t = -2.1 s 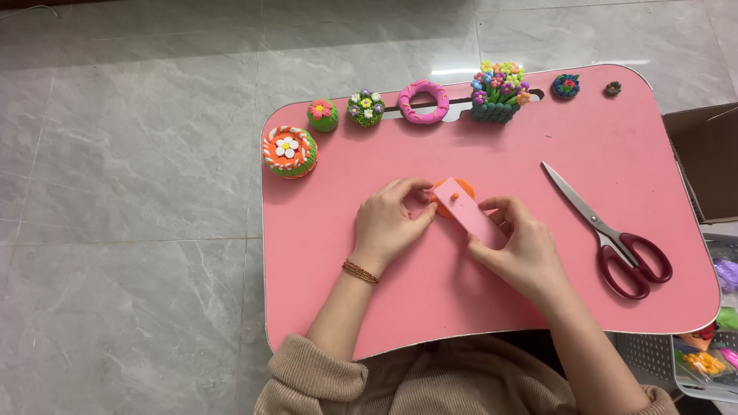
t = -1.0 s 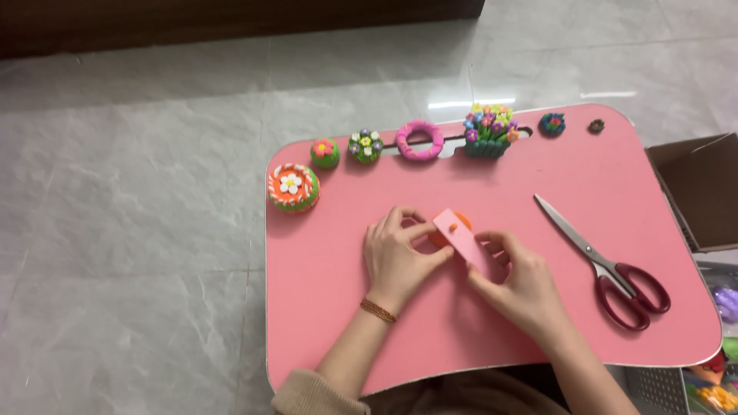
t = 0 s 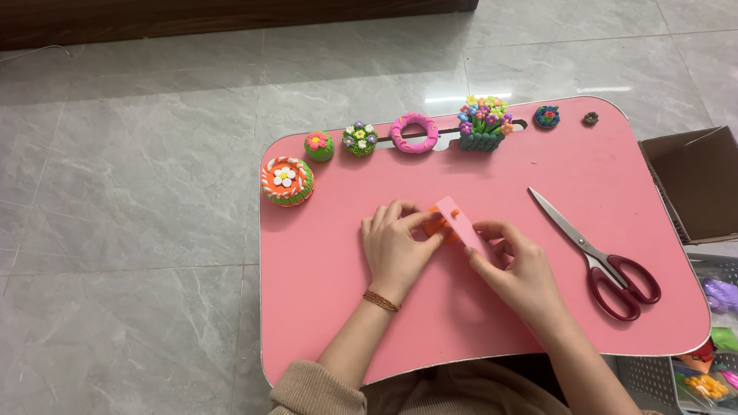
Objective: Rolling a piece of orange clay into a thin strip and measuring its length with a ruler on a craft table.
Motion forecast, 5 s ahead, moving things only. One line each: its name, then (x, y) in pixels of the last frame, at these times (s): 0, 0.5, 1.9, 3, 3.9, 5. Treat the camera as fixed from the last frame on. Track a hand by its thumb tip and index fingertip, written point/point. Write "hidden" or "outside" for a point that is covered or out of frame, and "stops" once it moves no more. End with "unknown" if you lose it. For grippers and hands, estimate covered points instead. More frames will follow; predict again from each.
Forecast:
pink plastic ruler: (469, 234) (482, 237) (483, 298) (454, 318) (455, 326) (551, 273)
orange clay lump: (437, 225) (445, 223) (448, 222) (448, 222) (448, 222) (457, 222)
thin orange clay strip: hidden (461, 204) (434, 224) (430, 245) (492, 190) (492, 190)
left hand: (442, 233)/(438, 219) (450, 230)/(440, 215) (426, 210)/(439, 199) (426, 218)/(432, 223) (425, 220)/(432, 223) (455, 223)/(448, 204)
right hand: (469, 256)/(476, 230) (484, 247)/(486, 224) (466, 264)/(455, 246) (444, 247)/(437, 239) (510, 192)/(511, 183) (544, 295)/(536, 262)

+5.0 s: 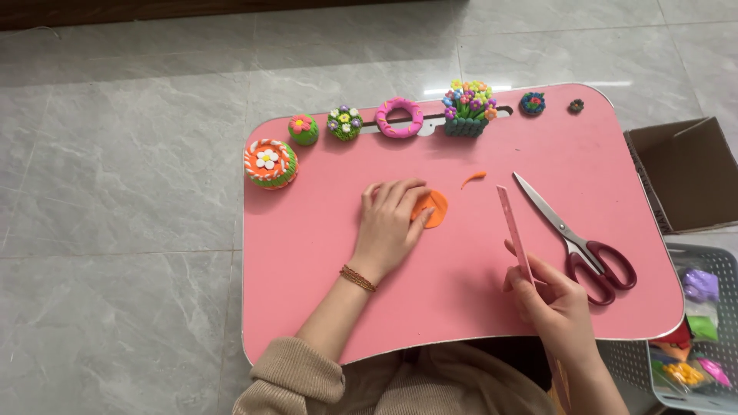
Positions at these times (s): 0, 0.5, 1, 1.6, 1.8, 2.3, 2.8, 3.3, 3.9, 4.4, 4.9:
pink plastic ruler: (522, 259) (528, 257) (522, 255) (522, 252) (522, 252) (520, 251) (519, 251) (486, 246) (480, 247) (478, 245) (432, 223)
orange clay lump: (431, 209) (435, 218) (426, 220) (425, 222) (424, 222) (416, 215) (410, 200) (411, 208) (421, 215) (415, 201) (413, 206)
left hand: (430, 210)/(425, 191) (445, 224)/(445, 189) (422, 228)/(430, 197) (435, 233)/(425, 221) (428, 226)/(422, 220) (420, 224)/(422, 206) (414, 203)/(408, 192) (404, 208)/(407, 203) (431, 226)/(424, 204) (412, 200)/(411, 194) (406, 216)/(401, 210)
right hand: (514, 280)/(509, 249) (522, 270)/(509, 242) (522, 269)/(504, 243) (529, 265)/(505, 243) (529, 265)/(506, 243) (527, 266)/(504, 244) (526, 264)/(503, 243) (494, 266)/(483, 236) (485, 268)/(478, 237) (484, 266)/(476, 237) (439, 251)/(433, 218)

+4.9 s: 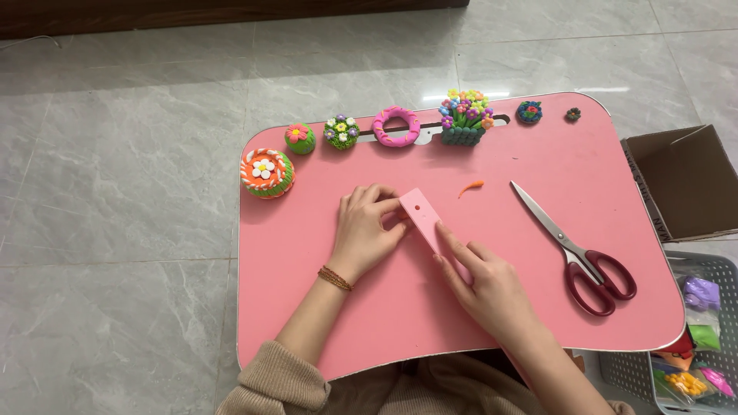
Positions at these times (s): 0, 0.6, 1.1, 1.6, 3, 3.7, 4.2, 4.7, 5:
left hand: (409, 225)/(404, 219) (411, 200)/(406, 194) (413, 203)/(391, 204) (406, 201)/(394, 202) (387, 203)/(384, 206) (388, 204)/(390, 212) (402, 212)/(397, 203) (391, 204)/(389, 200) (386, 206)/(389, 197)
right hand: (442, 261)/(436, 227) (440, 264)/(431, 232) (436, 265)/(431, 237) (436, 264)/(434, 234) (439, 263)/(437, 228) (436, 271)/(435, 231) (441, 268)/(438, 219) (431, 260)/(448, 232) (428, 259)/(451, 237)

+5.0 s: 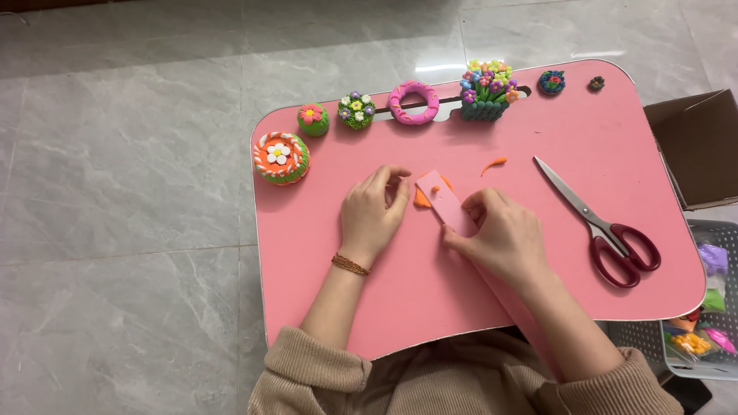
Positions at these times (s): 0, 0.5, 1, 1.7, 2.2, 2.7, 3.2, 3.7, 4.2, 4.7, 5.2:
pink plastic ruler: (458, 219) (472, 224) (479, 224) (484, 263) (476, 274) (471, 282) (473, 286) (472, 289) (473, 294) (471, 292) (467, 291)
thin orange clay strip: hidden hidden (442, 185) (434, 184) (428, 183) (446, 194) (453, 196) (453, 202) (455, 203) (485, 191) (497, 178)
left hand: (404, 184)/(406, 175) (411, 191)/(411, 180) (429, 205)/(424, 182) (464, 212)/(450, 172) (457, 211)/(442, 164) (466, 226)/(457, 179) (468, 232)/(460, 185) (472, 237)/(467, 188) (472, 239)/(469, 191) (469, 236)/(466, 189) (464, 233)/(461, 189)
right hand: (447, 236)/(469, 212) (459, 230)/(477, 205) (465, 224)/(479, 204) (473, 221)/(467, 207) (460, 226)/(459, 211) (464, 202)/(466, 177) (472, 199)/(470, 190) (469, 205)/(470, 203) (470, 208)/(472, 205) (504, 198)/(506, 195) (511, 179)/(516, 175)

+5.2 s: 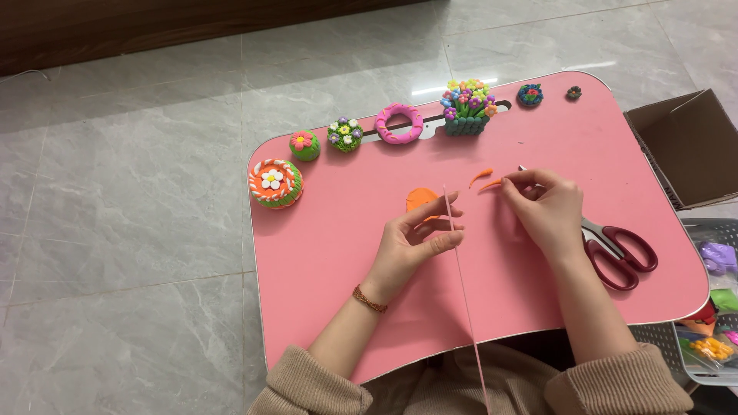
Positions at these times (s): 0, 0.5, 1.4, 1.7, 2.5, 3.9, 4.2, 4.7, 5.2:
pink plastic ruler: (465, 295) (462, 286) (520, 254) (523, 256) (524, 257) (525, 249) (526, 252) (528, 254) (525, 245)
orange clay lump: (421, 201) (421, 201) (444, 198) (445, 203) (454, 200) (435, 209) (427, 195) (439, 197) (451, 199)
left hand: (458, 238)/(453, 196) (445, 222)/(434, 186) (450, 210)/(430, 171) (441, 205)/(433, 180) (438, 198)/(436, 183) (427, 215)/(424, 203) (413, 201)/(412, 186) (449, 204)/(440, 201) (447, 208)/(436, 201)
right hand: (504, 186)/(508, 182) (461, 263)/(449, 244) (509, 271)/(509, 229) (511, 270)/(508, 230) (512, 269)/(506, 232) stops

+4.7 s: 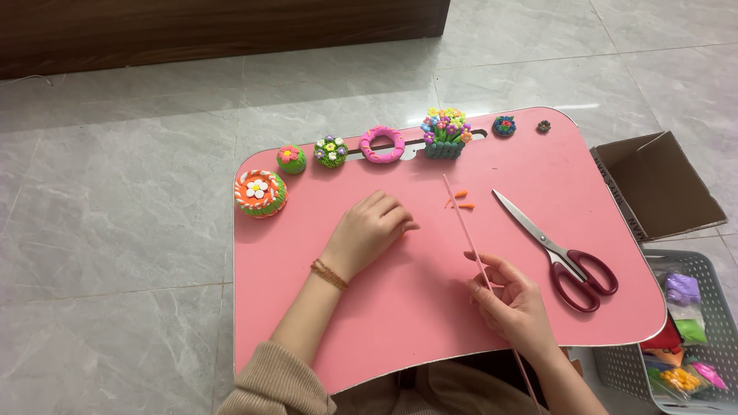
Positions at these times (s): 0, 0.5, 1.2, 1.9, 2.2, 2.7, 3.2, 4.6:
pink plastic ruler: (484, 276) (482, 267) (472, 262) (449, 258) (450, 259) (450, 263) (426, 258) (419, 265)
orange clay lump: (389, 217) (399, 221) (396, 221) (399, 220) (404, 227) (401, 228) hidden (404, 230)
left hand: (413, 223)/(404, 221) (411, 227)/(400, 220) (404, 224)/(395, 216) (401, 221)/(396, 215) (400, 225)/(400, 220) (402, 239)/(403, 220) (386, 216)/(387, 204) (381, 231)/(376, 231)
right hand: (472, 289)/(468, 256) (473, 288)/(468, 255) (468, 280)/(467, 241) (449, 287)/(449, 248) (450, 288)/(451, 247) (449, 290)/(449, 252) (433, 299)/(431, 261) (430, 305)/(423, 275)

